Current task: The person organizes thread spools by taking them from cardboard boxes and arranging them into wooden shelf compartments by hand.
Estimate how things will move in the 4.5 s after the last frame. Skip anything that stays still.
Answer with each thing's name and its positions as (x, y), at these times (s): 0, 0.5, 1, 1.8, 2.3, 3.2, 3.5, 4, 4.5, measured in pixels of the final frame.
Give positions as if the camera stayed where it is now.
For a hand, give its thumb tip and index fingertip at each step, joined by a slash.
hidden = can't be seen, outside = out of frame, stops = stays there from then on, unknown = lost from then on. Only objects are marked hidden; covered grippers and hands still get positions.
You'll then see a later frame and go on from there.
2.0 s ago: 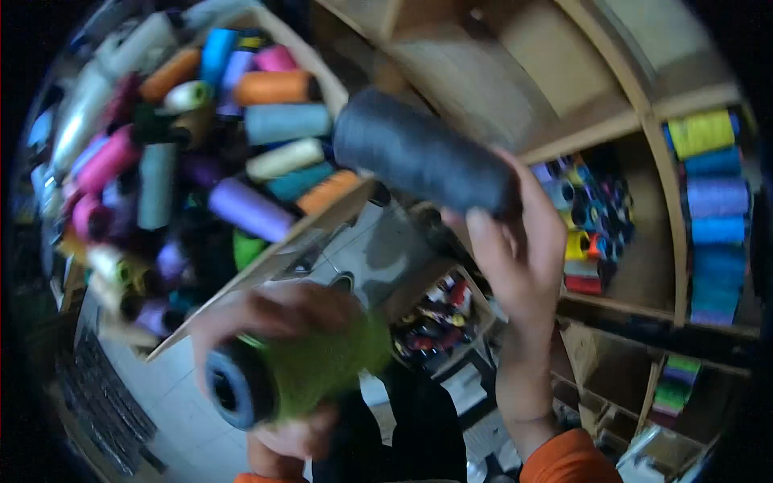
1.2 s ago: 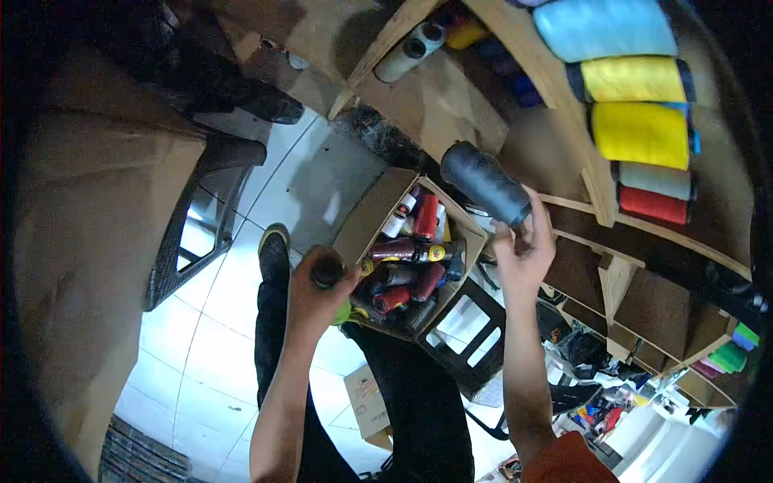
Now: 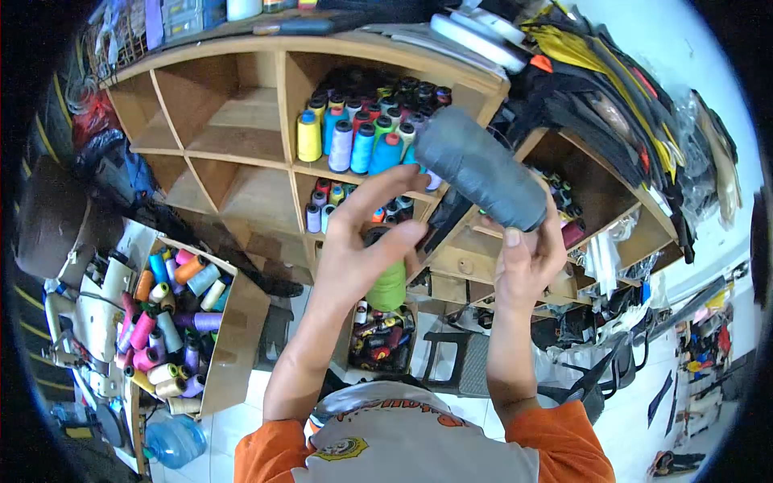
large dark gray thread spool: (481, 169) (563, 164) (528, 147) (493, 233) (506, 167) (451, 181) (420, 199) (356, 279) (338, 238)
lime green thread spool: (385, 275) (563, 322) (479, 291) (421, 279) (470, 300) (435, 278) (354, 254) (342, 333) (339, 321)
left hand: (419, 225)/(414, 173) (457, 256)/(472, 246) (425, 236)/(432, 235) (447, 188)/(446, 187) (464, 182)/(465, 182) (430, 211)/(407, 150) (369, 216)/(364, 196) (330, 325)/(335, 324) (342, 315)/(347, 316)
right hand: (511, 221)/(536, 172) (578, 221)/(598, 181) (575, 206)/(553, 164) (573, 214)/(527, 178) (527, 214)/(557, 171) (492, 231)/(489, 179) (463, 224)/(446, 206) (362, 279)/(368, 275) (337, 234)/(345, 220)

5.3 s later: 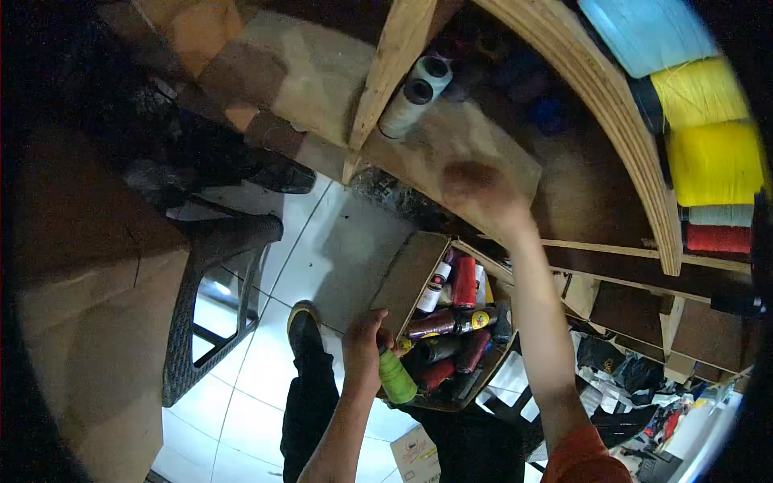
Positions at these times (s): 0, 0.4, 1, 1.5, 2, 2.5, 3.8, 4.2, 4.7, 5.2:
lime green thread spool: (394, 374) (393, 367) (457, 89) (452, 81) stops
purple thread spool: hidden hidden hidden hidden hidden hidden hidden hidden (504, 241) (433, 110)
pink thread spool: hidden hidden hidden hidden hidden hidden hidden hidden (420, 394) (414, 345)
slim lavender thread spool: hidden hidden hidden hidden hidden hidden hidden hidden (382, 435) (382, 394)
left hand: (378, 314)/(386, 317) (371, 315)/(376, 307) (330, 302)/(337, 294) (327, 303)/(338, 297) outside unknown
right hand: (451, 187)/(445, 174) (394, 375)/(394, 355) (458, 104)/(469, 94) (445, 110)/(459, 108) (418, 481)/(416, 474) unknown

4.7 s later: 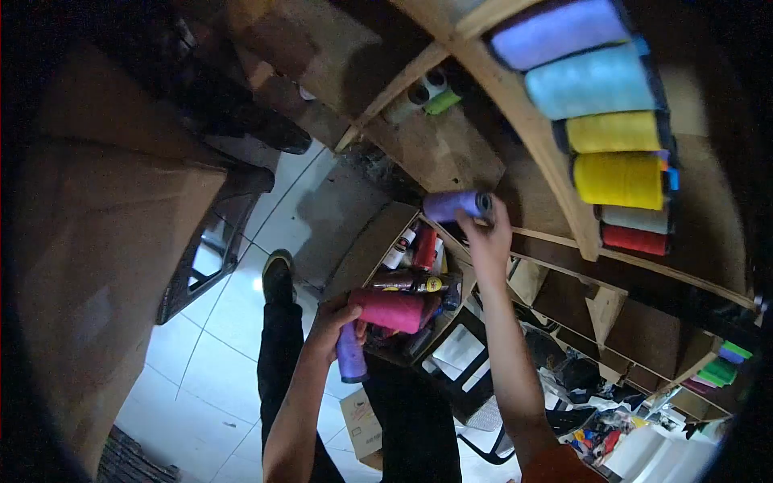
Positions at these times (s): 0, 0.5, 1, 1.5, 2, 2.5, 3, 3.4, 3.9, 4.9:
purple thread spool: (457, 205) (426, 115) (427, 108) stops
pink thread spool: (386, 309) (383, 283) (369, 274) (412, 125) stops
slim lavender thread spool: (350, 353) (351, 324) (345, 317) (341, 315) (338, 303) (390, 171) (389, 115) stops
left hand: (359, 309)/(362, 307) (363, 285)/(363, 285) (363, 279)/(358, 274) (351, 275)/(341, 258) (329, 262)/(336, 258) (311, 257)/(316, 255) (308, 259)/(311, 256) (312, 262)/(311, 255) (304, 356)/(302, 339) unknown
right hand: (458, 213)/(476, 195) (430, 119)/(452, 102) (373, 299)/(371, 266) (397, 142)/(423, 132) (356, 257)/(367, 252) (376, 183)/(396, 173) (375, 124)/(400, 126) (377, 133)/(390, 140) (314, 334)/(316, 321) unknown

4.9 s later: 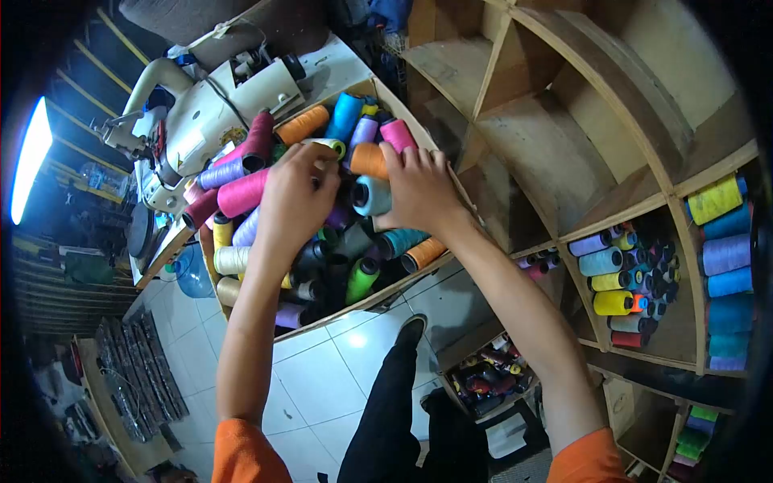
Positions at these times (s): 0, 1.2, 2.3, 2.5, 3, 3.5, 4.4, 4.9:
orange thread spool: (372, 162) (523, 336) (575, 257) stops
light blue thread spool: (374, 196) (502, 365) (481, 335) (484, 334) (488, 328) (579, 279) (581, 266) (581, 266)
slim cream thread spool: hidden (479, 366) (464, 344) (467, 342) (471, 340) (472, 336) (476, 335) (572, 302)
left hand: (330, 168)/(330, 153) (512, 372)/(504, 345) (488, 333)/(479, 325) (490, 334)/(484, 324) (487, 333)/(484, 325) (489, 329)/(486, 318) (489, 330)/(487, 318) (493, 335)/(482, 315)
right hand: (390, 208)/(392, 144) (513, 363)/(525, 340) (584, 242)/(595, 239) (583, 243)/(594, 241) (483, 346)/(492, 333) (581, 286)/(593, 285) (541, 302)/(542, 300) (568, 300)/(574, 297)

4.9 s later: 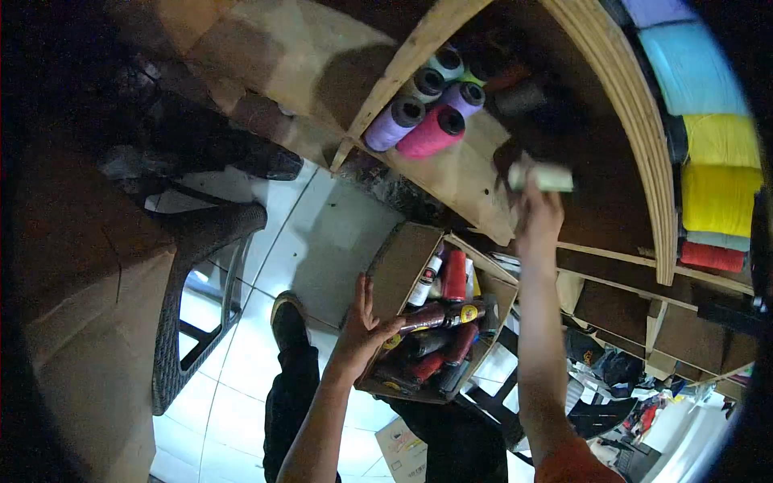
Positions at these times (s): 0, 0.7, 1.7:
slim cream thread spool: (541, 179) (537, 116) hidden
left hand: (402, 322)/(360, 276) (381, 336)/(347, 290) unknown
right hand: (531, 176)/(536, 165) (520, 151)/(526, 143) unknown

